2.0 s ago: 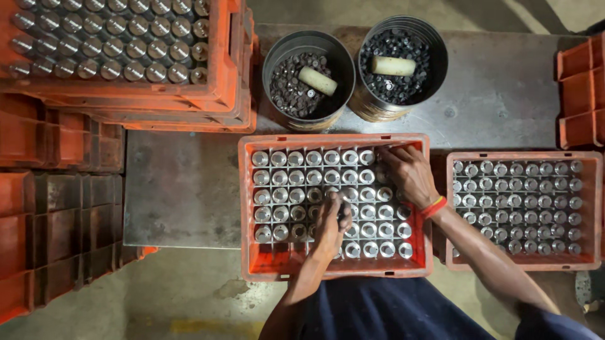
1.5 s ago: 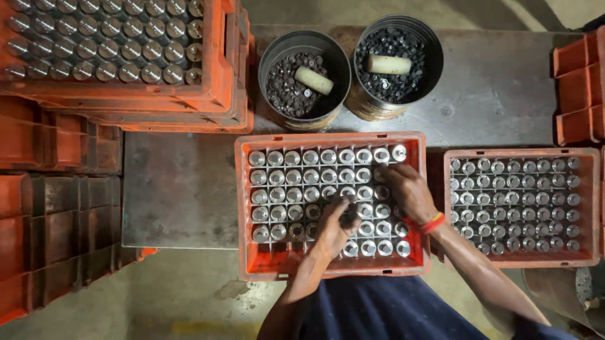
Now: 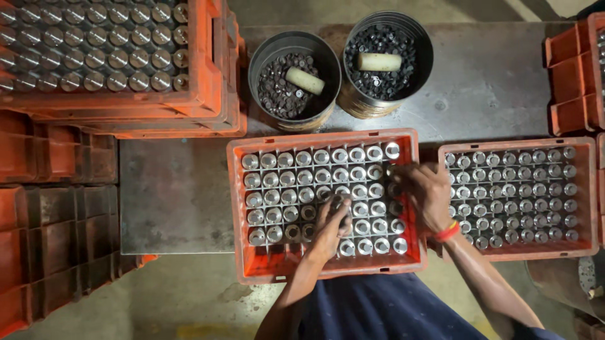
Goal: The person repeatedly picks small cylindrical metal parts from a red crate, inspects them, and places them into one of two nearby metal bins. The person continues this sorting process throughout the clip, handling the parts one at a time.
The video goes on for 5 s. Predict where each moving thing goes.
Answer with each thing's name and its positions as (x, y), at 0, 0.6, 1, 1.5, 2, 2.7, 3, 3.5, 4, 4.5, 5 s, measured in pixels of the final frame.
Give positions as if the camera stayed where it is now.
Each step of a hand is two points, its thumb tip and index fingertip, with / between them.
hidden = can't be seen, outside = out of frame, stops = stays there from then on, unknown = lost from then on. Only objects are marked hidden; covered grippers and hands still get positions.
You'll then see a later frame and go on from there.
cream plastic rod: (379, 62) (379, 62) (379, 62) (410, 58) (425, 225) (411, 232) (417, 229) (419, 206) (416, 184) (416, 159) (415, 140)
handful of small black caps: (339, 210) (341, 205) (317, 212) hidden hidden hidden hidden hidden hidden hidden hidden
left hand: (350, 204)/(354, 202) (350, 200)/(354, 197) (302, 200)/(318, 197) (252, 194)/(236, 194) (248, 183)/(246, 185) stops
right hand: (398, 184)/(394, 175) (374, 207)/(374, 187) (389, 93)/(396, 78) (394, 58)/(425, 34) (421, 228)/(453, 200) (399, 241)/(407, 225) (413, 230)/(427, 215) (414, 204)/(424, 188) (407, 184)/(413, 171) (404, 162)/(414, 143) (403, 144)/(414, 124)

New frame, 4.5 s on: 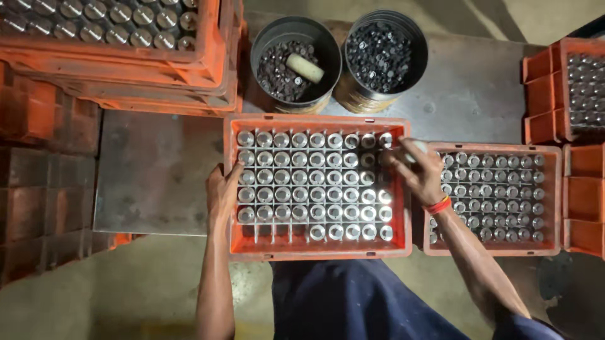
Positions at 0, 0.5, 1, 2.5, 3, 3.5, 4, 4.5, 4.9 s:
cream plastic rod: (406, 151) (407, 133) (359, 128) (372, 198) (372, 221) (368, 230) (338, 202) (346, 178) (324, 169)
red crate of metal cylinders: (318, 186) (320, 186) (322, 184) (324, 183) (324, 181) stops
left hand: (241, 164)/(235, 172) (243, 164)/(237, 171) (248, 162)/(241, 171) (249, 159)/(240, 169) (248, 160)/(240, 170) (251, 160)/(242, 169) (258, 156)/(249, 163) stops
right hand: (395, 155)/(405, 136) (395, 138)/(407, 119) (343, 143)/(348, 124) (364, 208)/(372, 188) (362, 228)/(372, 215) (359, 238)/(365, 221) (331, 211)/(339, 195) (336, 186)/(339, 172) (321, 178)/(324, 160)

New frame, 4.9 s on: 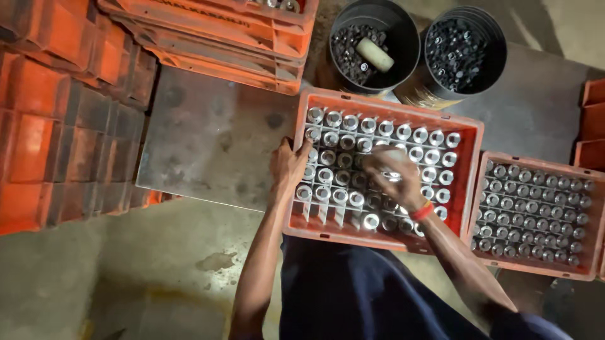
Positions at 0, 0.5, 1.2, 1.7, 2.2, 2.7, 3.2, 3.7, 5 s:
cream plastic rod: (386, 161) (393, 139) (412, 125) (347, 112) (371, 138) (365, 162) (368, 178) (367, 205) (332, 130)
left hand: (311, 138)/(298, 145) (311, 139)/(297, 145) (310, 135)/(298, 145) (301, 131)/(301, 143) (305, 132)/(302, 133) (306, 133)/(304, 135) (306, 134)/(304, 134) (306, 134)/(303, 133) (310, 141)/(310, 134)
right hand: (376, 169)/(386, 151) (382, 149)/(392, 129) (404, 126)/(417, 113) (343, 117)/(351, 95) (362, 143)/(374, 120) (361, 166)/(371, 146) (360, 186)/(371, 166) (361, 212)/(371, 195) (330, 139)/(335, 124)

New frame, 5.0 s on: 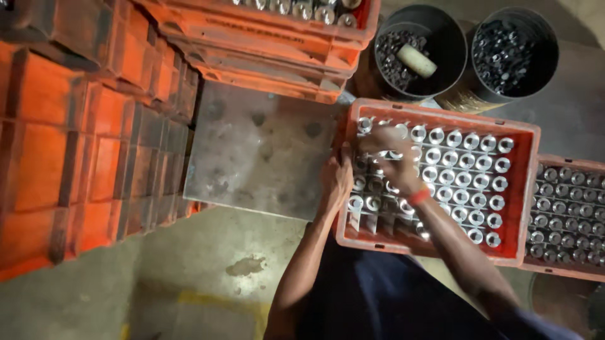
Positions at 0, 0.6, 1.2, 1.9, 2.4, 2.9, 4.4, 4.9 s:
cream plastic rod: (381, 140) (383, 108) (435, 231) (473, 183) (493, 71) (514, 74) stops
red crate of metal cylinders: (438, 181) (438, 184) (431, 192) (411, 189) (423, 186) (439, 187) stops
left hand: (349, 148)/(347, 141) (347, 145)/(347, 148) (335, 155)/(337, 160) (305, 147)/(307, 157) (309, 138)/(310, 151) (346, 135)/(339, 117) (357, 147)/(346, 135) (352, 166)/(359, 144)
right hand: (376, 148)/(382, 133) (376, 116)/(387, 93) (424, 238)/(435, 220) (461, 190)/(469, 170) (470, 65)/(472, 49) (380, 140)/(381, 122) (393, 152)/(393, 139) (380, 171)/(379, 146)

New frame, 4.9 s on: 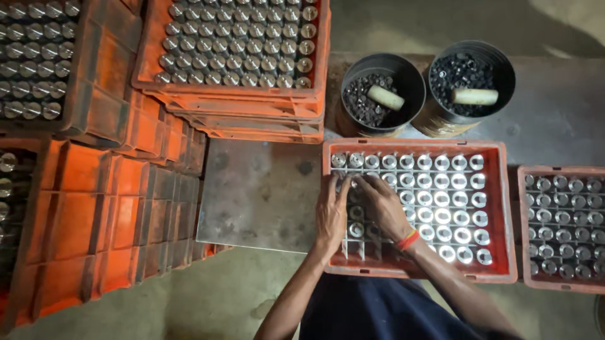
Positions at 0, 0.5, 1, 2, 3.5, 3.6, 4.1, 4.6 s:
steel cylinder: (389, 161) (389, 161) (389, 161) (389, 161) (389, 161) (389, 161) (422, 162) (390, 161)
left hand: (342, 198)/(344, 177) (346, 197)/(336, 186) (349, 213)/(344, 196) (348, 223)/(344, 209) (350, 225)/(351, 216) (361, 194)/(359, 185) (368, 156)/(359, 152) (370, 175)/(370, 163)
right hand: (368, 200)/(362, 177) (368, 203)/(368, 192) (365, 218)/(367, 198) (369, 230)/(373, 211) (386, 219)/(383, 199) (393, 185)/(392, 168) (428, 151)/(429, 142) (397, 180)/(397, 162)

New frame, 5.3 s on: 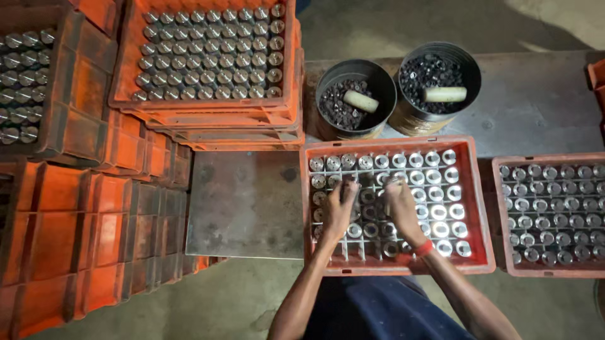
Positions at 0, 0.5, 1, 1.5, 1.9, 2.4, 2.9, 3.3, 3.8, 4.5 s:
steel cylinder: (371, 196) (372, 196) (419, 206) (368, 197) (368, 197) (368, 197) (368, 197) (368, 197) (368, 197) hidden
left hand: (352, 187)/(355, 181) (357, 202)/(344, 194) (343, 195)/(338, 187) (354, 218)/(347, 205) (357, 218)/(347, 207) (359, 235)/(357, 217) (358, 238)/(347, 228) (360, 243)/(354, 228) (364, 205)/(362, 200) (384, 162)/(370, 151)
right hand: (383, 181)/(388, 170) (370, 205)/(367, 192) (417, 197)/(409, 196) (382, 224)/(376, 205) (384, 224)/(384, 215) (380, 245)/(376, 215) (382, 245)/(378, 233) (388, 246)/(388, 227) (399, 199)/(398, 185) (400, 163)/(404, 153)

